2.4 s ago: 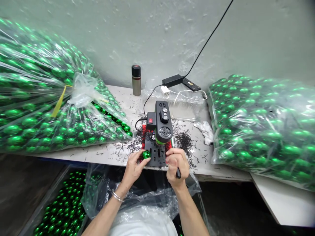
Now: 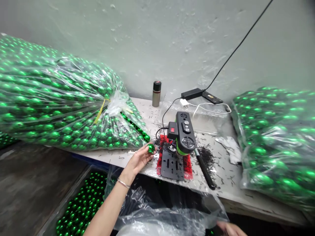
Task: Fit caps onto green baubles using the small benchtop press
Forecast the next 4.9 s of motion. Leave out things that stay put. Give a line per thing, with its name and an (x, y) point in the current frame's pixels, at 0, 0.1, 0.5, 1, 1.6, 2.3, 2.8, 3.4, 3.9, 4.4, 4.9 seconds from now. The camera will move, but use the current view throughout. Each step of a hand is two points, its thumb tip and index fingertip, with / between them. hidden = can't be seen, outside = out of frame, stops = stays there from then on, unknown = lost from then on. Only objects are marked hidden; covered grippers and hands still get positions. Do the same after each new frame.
green bauble: (151, 149) (156, 151) (158, 157) (165, 158) (173, 160) (174, 162) (174, 163) (167, 200) hidden hidden hidden
green bauble: (147, 138) (147, 138) (147, 138) (147, 138) (147, 138) (147, 138) (147, 138) (147, 138) (149, 137) (154, 150) (167, 161)
left hand: (150, 147)/(152, 143) (154, 151)/(156, 146) (157, 154)/(159, 152) (168, 160)/(167, 154) (173, 163)/(172, 155) (177, 166)/(174, 157) (177, 165)/(174, 157) (167, 179)/(165, 165) (151, 139)/(151, 137) (153, 150)/(155, 144) (170, 163)/(168, 157)

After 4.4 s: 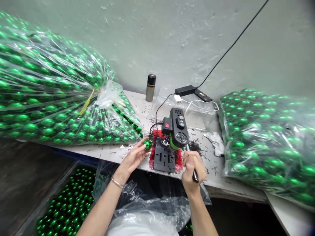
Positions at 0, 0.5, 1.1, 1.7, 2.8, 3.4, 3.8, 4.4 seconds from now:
green bauble: (148, 144) (160, 154) (164, 155) (167, 155) (164, 167) hidden hidden hidden
green bauble: hidden (141, 132) (141, 132) (141, 132) (141, 132) (141, 131) (141, 130) (160, 151)
left hand: (147, 145)/(149, 138) (163, 156)/(161, 151) (166, 158)/(166, 151) (168, 159)/(167, 151) (166, 173)/(165, 160) (144, 133)/(144, 132) (143, 129)/(143, 127) (161, 151)/(158, 147)
right hand: (189, 159)/(184, 169) (189, 159)/(184, 168) (189, 159)/(183, 168) (184, 165)/(179, 169) (192, 157)/(187, 167) (188, 160)/(183, 169) stops

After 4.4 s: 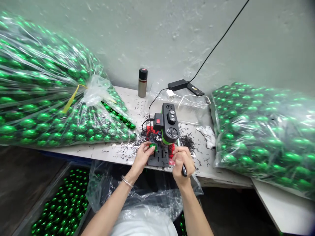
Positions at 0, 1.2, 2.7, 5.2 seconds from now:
green bauble: (153, 147) (160, 150) hidden hidden
left hand: (154, 146)/(152, 143) (163, 154)/(160, 147) (134, 134)/(137, 127) (134, 132)/(133, 125)
right hand: (179, 154)/(174, 163) (175, 162)/(169, 164) (180, 153)/(175, 163) unknown

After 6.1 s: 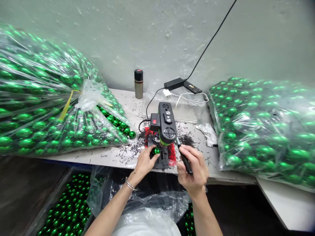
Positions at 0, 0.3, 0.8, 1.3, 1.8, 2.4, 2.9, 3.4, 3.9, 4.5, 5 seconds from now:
green bauble: (157, 151) (159, 152) (159, 152) (160, 152) (155, 181) hidden hidden hidden hidden hidden hidden
green bauble: (132, 134) (132, 134) (132, 134) (132, 134) (132, 134) (131, 132) (153, 149) (159, 151) (159, 152) (150, 195) hidden
green bauble: hidden hidden hidden hidden hidden hidden hidden hidden hidden (128, 131) (133, 136)
left hand: (158, 153)/(157, 147) (161, 155)/(159, 148) (162, 155)/(160, 148) (162, 155)/(160, 148) (160, 180)/(157, 161) (136, 135)/(134, 130) (156, 152)/(154, 146) (161, 155)/(159, 148) (162, 155)/(159, 148) (141, 149)/(140, 141) (138, 137)/(136, 132)
right hand: (178, 162)/(180, 148) (179, 163)/(178, 150) (173, 165)/(169, 169) (170, 163)/(168, 167) (179, 154)/(175, 164) (177, 155)/(174, 166) (178, 156)/(173, 165) (177, 159)/(172, 167) unknown

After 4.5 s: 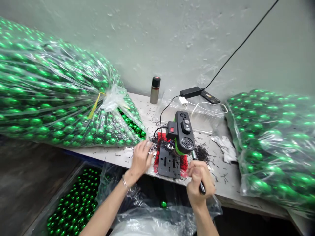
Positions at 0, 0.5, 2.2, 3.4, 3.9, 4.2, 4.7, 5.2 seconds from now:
green bauble: (143, 134) (147, 140) (171, 159) hidden hidden hidden hidden hidden
green bauble: hidden hidden hidden (159, 152) (169, 158) (170, 160) (171, 160) (170, 185)
left hand: (154, 154)/(153, 146) (151, 142)/(149, 137) (173, 163)/(171, 155) (162, 153)/(160, 148) (170, 161)/(169, 154) (171, 163)/(170, 156) (172, 163)/(171, 156) (159, 181)/(166, 167)
right hand: (195, 169)/(189, 179) (194, 169)/(189, 179) (188, 175)/(183, 179) (196, 167)/(191, 178) (194, 169)/(189, 177) (194, 170)/(188, 177) (186, 176)/(180, 178) (196, 169)/(190, 178)

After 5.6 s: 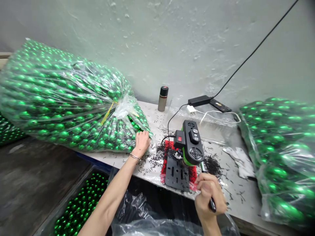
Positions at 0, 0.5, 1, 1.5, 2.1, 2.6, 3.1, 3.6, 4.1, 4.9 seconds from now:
green bauble: hidden (159, 155) (175, 166) (177, 169) (179, 170) (179, 169) (174, 192) hidden hidden hidden
green bauble: hidden hidden (151, 142) (151, 142) (151, 142) (151, 142) (151, 142) (152, 142) (173, 169) (179, 169)
left hand: (148, 137)/(150, 133) (160, 153)/(159, 149) (176, 169)/(175, 162) (179, 173)/(178, 164) (181, 175)/(179, 165) (181, 174)/(179, 165) (156, 170)/(164, 160) (155, 144)/(154, 139) (175, 171)/(174, 165) (180, 174)/(178, 165)
right hand: (204, 182)/(198, 191) (206, 181)/(199, 190) (204, 182)/(199, 189) (203, 184)/(197, 190) (199, 190)/(191, 191) (197, 188)/(190, 192) (206, 180)/(200, 190) (205, 181)/(198, 191) (208, 178)/(202, 188) (200, 189)/(193, 192)

